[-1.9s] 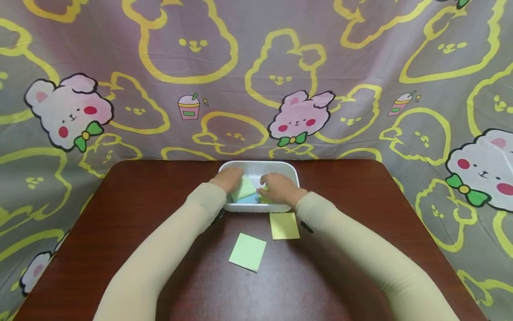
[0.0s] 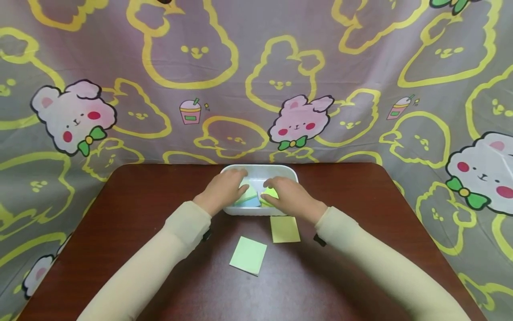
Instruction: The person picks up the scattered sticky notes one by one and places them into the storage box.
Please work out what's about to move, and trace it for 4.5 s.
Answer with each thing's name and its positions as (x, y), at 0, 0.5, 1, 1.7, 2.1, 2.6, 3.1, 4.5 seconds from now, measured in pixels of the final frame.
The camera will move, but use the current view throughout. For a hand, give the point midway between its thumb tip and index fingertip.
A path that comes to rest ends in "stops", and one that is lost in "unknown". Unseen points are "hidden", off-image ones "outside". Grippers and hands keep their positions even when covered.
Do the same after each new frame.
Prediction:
left hand: (248, 181) (246, 185) (244, 195) (250, 210) (252, 221) (255, 229) (260, 233) (267, 242)
right hand: (263, 192) (264, 199) (269, 209) (270, 225) (276, 228) (280, 229) (281, 231) (285, 234)

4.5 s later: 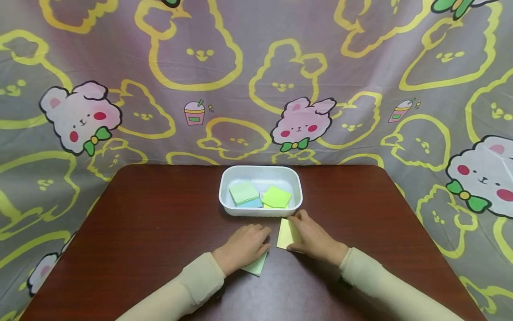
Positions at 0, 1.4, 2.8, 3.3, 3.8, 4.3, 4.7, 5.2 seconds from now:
pale yellow sticky note pad: (291, 235) (301, 231) (310, 221) (310, 215) (310, 210) (309, 204) (308, 201) (306, 195)
left hand: (269, 242) (276, 236) (286, 229) (288, 222) (286, 217) (286, 211) (284, 206) (283, 203)
right hand: (287, 235) (299, 219) (310, 209) (310, 205) (310, 199) (309, 195) (308, 191) (306, 185)

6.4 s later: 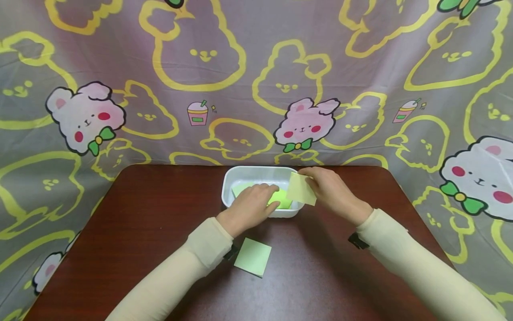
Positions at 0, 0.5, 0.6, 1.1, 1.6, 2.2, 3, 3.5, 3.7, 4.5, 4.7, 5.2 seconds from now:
pale yellow sticky note pad: (301, 189) (297, 187) (296, 186) (293, 184) (288, 183) (286, 182) (281, 185) (281, 186) stops
left hand: (279, 197) (275, 195) (275, 194) (272, 192) (269, 191) (265, 190) (259, 190) stops
right hand: (302, 178) (298, 175) (297, 175) (294, 173) (290, 171) (288, 172) (282, 173) (281, 176) (281, 177) (281, 179) stops

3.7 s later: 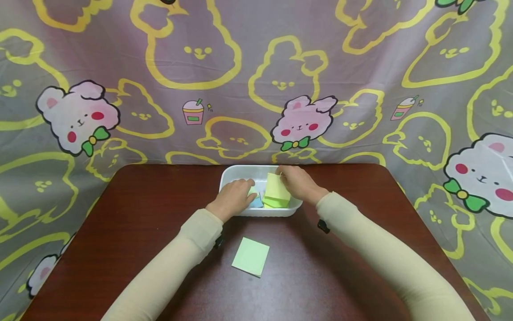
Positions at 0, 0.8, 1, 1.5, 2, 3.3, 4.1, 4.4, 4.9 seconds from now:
right hand: (278, 176) (278, 178) (279, 179) (278, 180) (278, 180) (274, 185) (272, 185) (271, 182) (265, 182)

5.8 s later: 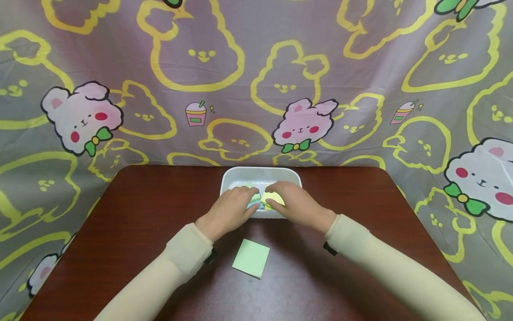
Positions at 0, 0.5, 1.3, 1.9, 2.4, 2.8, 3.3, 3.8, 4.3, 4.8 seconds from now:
left hand: (258, 200) (260, 209) (259, 227) (257, 240) (255, 253) (255, 256) (254, 255) (246, 245) (246, 242) (243, 242)
right hand: (266, 197) (268, 208) (271, 231) (271, 245) (272, 251) (272, 253) (271, 250) (270, 247) (272, 241) (273, 237)

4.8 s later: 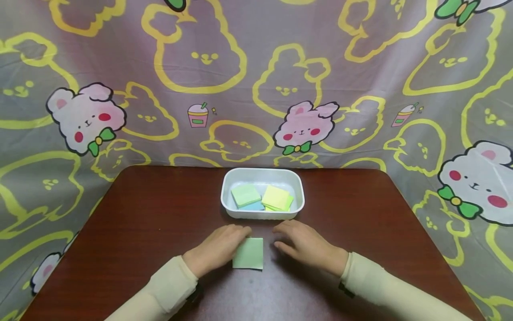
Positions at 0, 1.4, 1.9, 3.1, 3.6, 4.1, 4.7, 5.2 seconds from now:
light green sticky note pad: (248, 252) (242, 238) (241, 233) (236, 218) (236, 211) (236, 206) (238, 199) (239, 193)
left hand: (243, 243) (238, 228) (238, 221) (231, 208) (231, 200) (231, 195) (234, 188) (233, 182)
right hand: (273, 239) (269, 232) (266, 231) (265, 215) (266, 209) (266, 205) (268, 199) (268, 194)

